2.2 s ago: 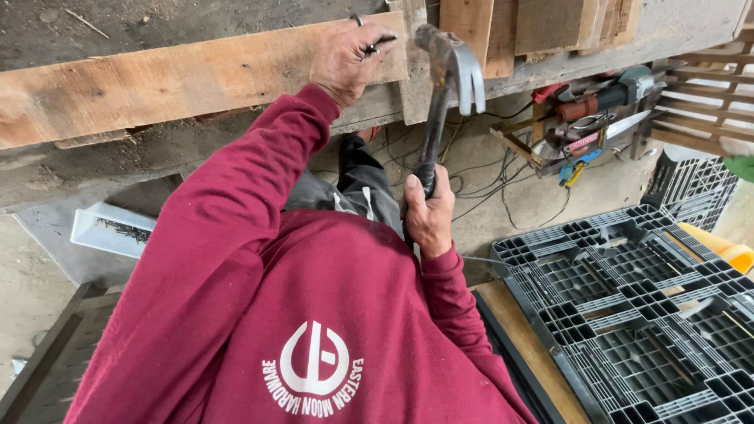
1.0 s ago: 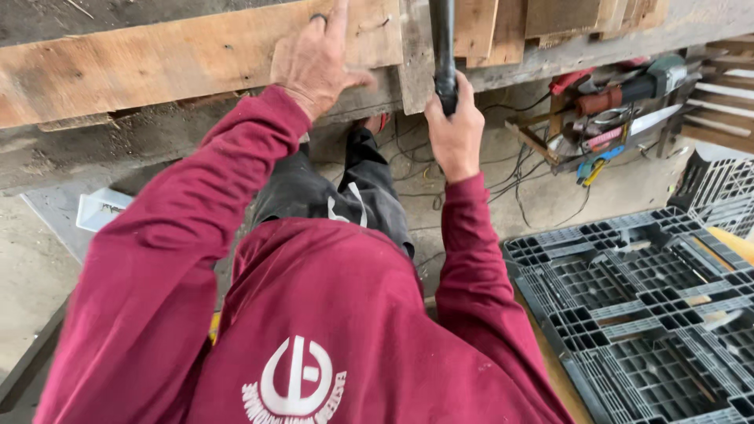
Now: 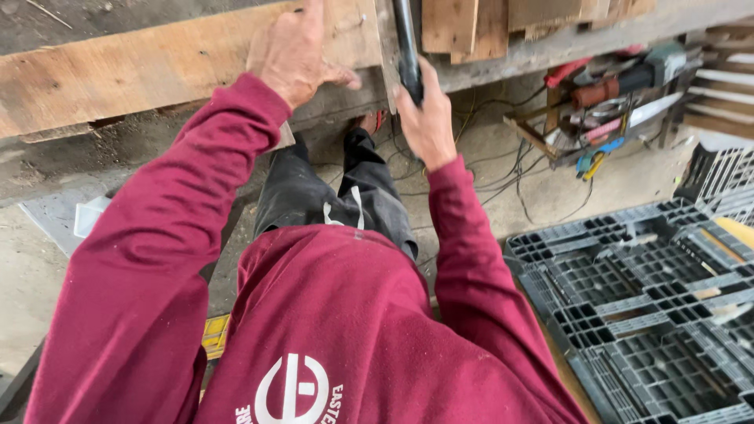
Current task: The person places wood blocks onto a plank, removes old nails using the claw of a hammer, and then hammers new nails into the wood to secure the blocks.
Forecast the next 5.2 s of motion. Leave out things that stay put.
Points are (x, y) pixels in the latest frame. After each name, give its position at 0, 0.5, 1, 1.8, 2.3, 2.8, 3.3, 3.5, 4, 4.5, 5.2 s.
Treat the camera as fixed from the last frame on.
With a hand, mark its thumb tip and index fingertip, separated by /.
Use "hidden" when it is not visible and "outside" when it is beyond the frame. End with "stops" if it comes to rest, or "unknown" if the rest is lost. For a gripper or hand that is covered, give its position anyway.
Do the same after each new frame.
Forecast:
claw hammer with black grip: (405, 35) (452, 122) (599, 109) (414, 97) (409, 104) (410, 100) (412, 108) (431, 113) (506, 178) (442, 118) (425, 106)
bunch of dark nails: hidden (292, 6) outside outside (282, 30) (295, 48) (314, 58) (296, 45) (251, 14) outside hidden
left hand: (353, 68)/(314, 8) outside outside outside (272, 2)/outside (290, 10)/(301, 18) (338, 53)/(338, 42) (341, 56)/(341, 42) outside/(270, 0) outside outside
right hand: (400, 90)/(417, 59) (416, 189)/(415, 179) (461, 181)/(455, 180) (381, 151)/(384, 160) (378, 157)/(385, 168) (381, 155)/(386, 165) (383, 171)/(389, 179) (385, 183)/(393, 188) (388, 206)/(400, 193) (365, 185)/(377, 175) (367, 170)/(374, 173)

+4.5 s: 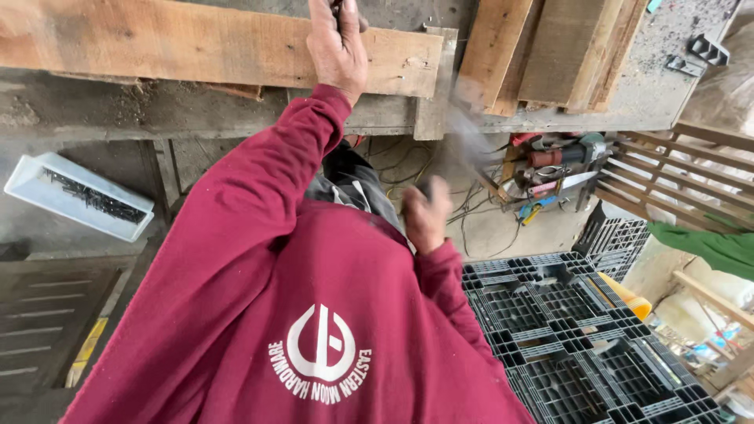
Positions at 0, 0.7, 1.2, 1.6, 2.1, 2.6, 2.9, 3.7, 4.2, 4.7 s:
claw hammer with black grip: (445, 153) (423, 141) (357, 185) (236, 150) (178, 123) (183, 134) stops
long wooden plank: (224, 46) (224, 46) (224, 46) (224, 46) (224, 46) (169, 31) (154, 26) (243, 31) (242, 32) (237, 25)
bunch of dark nails: (336, 8) hidden hidden hidden hidden hidden outside hidden hidden hidden
reddish-brown wood block: (239, 91) (239, 91) (239, 91) (239, 91) (239, 91) (239, 91) (239, 91) (237, 87) (218, 88) (220, 81)
rough weathered wood block: hidden hidden (112, 82) (112, 82) (112, 82) (62, 83) outside outside stops
left hand: (348, 1)/outside outside (196, 118)/(213, 129) (117, 123)/(124, 136) (11, 92)/outside outside outside (200, 77)/(165, 7) (200, 55)/(187, 6) (199, 52)/(168, 11)
right hand: (422, 191)/(425, 186) (395, 183)/(396, 187) (334, 226)/(346, 223) (225, 179)/(239, 158) (144, 143)/(127, 100) (82, 93)/(105, 87) (105, 63)/(83, 67) (227, 103)/(268, 61) (230, 121)/(258, 58) (195, 119)/(252, 102)

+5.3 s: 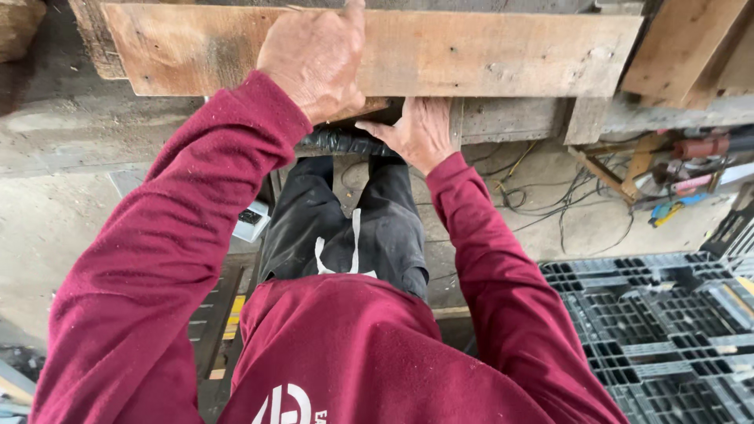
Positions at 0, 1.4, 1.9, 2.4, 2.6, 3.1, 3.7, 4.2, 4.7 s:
long wooden plank: (377, 54) (384, 58) (388, 62) (394, 69) (422, 73) (384, 67) (381, 69) (387, 73) (392, 71)
rough weathered wood block: (94, 41) (94, 41) (62, 36) (46, 33) (36, 49) (59, 81) stops
left hand: (357, 87)/(346, 4) (368, 107)/(344, 4) unknown
right hand: (361, 123)/(395, 65) (395, 100)/(415, 57) (354, 96)/(383, 16) (356, 111)/(382, 29) (388, 107)/(405, 49) (389, 108)/(410, 63) (393, 104)/(402, 79) (417, 87)/(402, 76) (344, 168)/(339, 135)

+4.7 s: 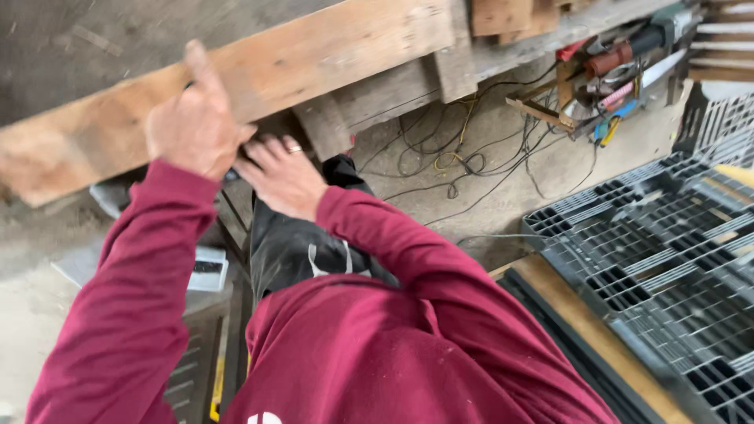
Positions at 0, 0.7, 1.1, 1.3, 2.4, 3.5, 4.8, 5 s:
claw hammer with black grip: (226, 174) (226, 174) (193, 203) (147, 238) (352, 178) (356, 160) (352, 165) (356, 157)
bunch of dark nails: hidden hidden (201, 177) (189, 185) (290, 154) (307, 65) hidden hidden
single steel nail: hidden hidden hidden hidden hidden (323, 60) (301, 57) (301, 57)
left hand: (253, 133)/(182, 39) (271, 132)/(205, 56) (172, 153)/(190, 140) (165, 169)/(167, 148) (275, 134)/(285, 119) (324, 51)/(310, 57) unknown
right hand: (254, 186)/(234, 156) (224, 183)/(207, 160) (273, 165)/(246, 138) (262, 176)/(236, 153) (394, 174)/(399, 172) (397, 170)/(402, 170) (406, 178)/(410, 178) (411, 178)/(420, 174)

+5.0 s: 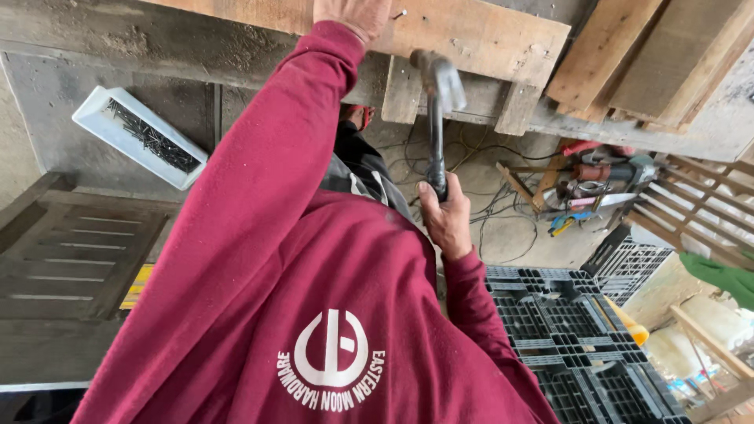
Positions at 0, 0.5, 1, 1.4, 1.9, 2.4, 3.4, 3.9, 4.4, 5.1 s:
claw hammer with black grip: (435, 130) (434, 107) (428, 120) (441, 110) (478, 98) (468, 88) (429, 100) (431, 109) (477, 131) (425, 13)
bunch of dark nails: hidden hidden hidden hidden hidden hidden outside (366, 11) outside hidden
single steel nail: hidden hidden hidden hidden hidden hidden outside (395, 18) (384, 21) (384, 21)
right hand: (423, 185)/(429, 186) (485, 142)/(500, 116) (419, 172)/(428, 174) (415, 157)/(419, 159) (451, 167)/(445, 162) (443, 162)/(442, 158) (407, 160)/(408, 165) (404, 167)/(406, 173) (412, 175)/(419, 166) (438, 38)/(434, 76)

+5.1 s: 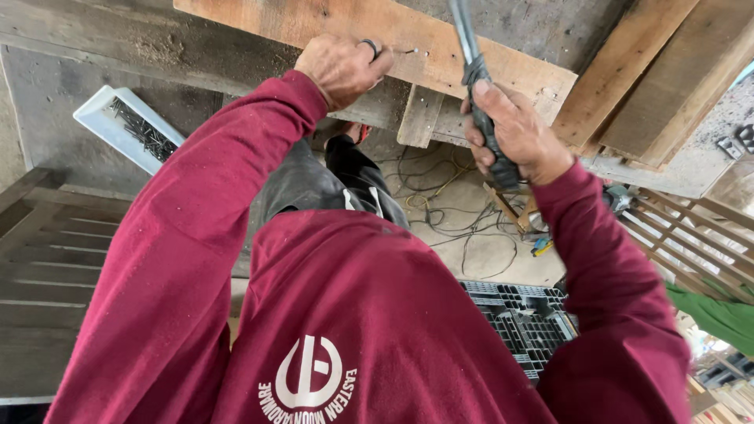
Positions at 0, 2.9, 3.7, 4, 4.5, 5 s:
claw hammer with black grip: (471, 59) (430, 104) (288, 125) (237, 10) (251, 18) (257, 16)
long wooden plank: (383, 38) (383, 38) (383, 38) (357, 42) (332, 40) (315, 34)
left hand: (376, 68)/(382, 51) outside (91, 7)/outside unknown
right hand: (484, 84)/(470, 113) (420, 163)/(420, 170) (269, 177)/(285, 167) (190, 71)/(211, 59) (195, 64)/(215, 58) (204, 69)/(224, 60)

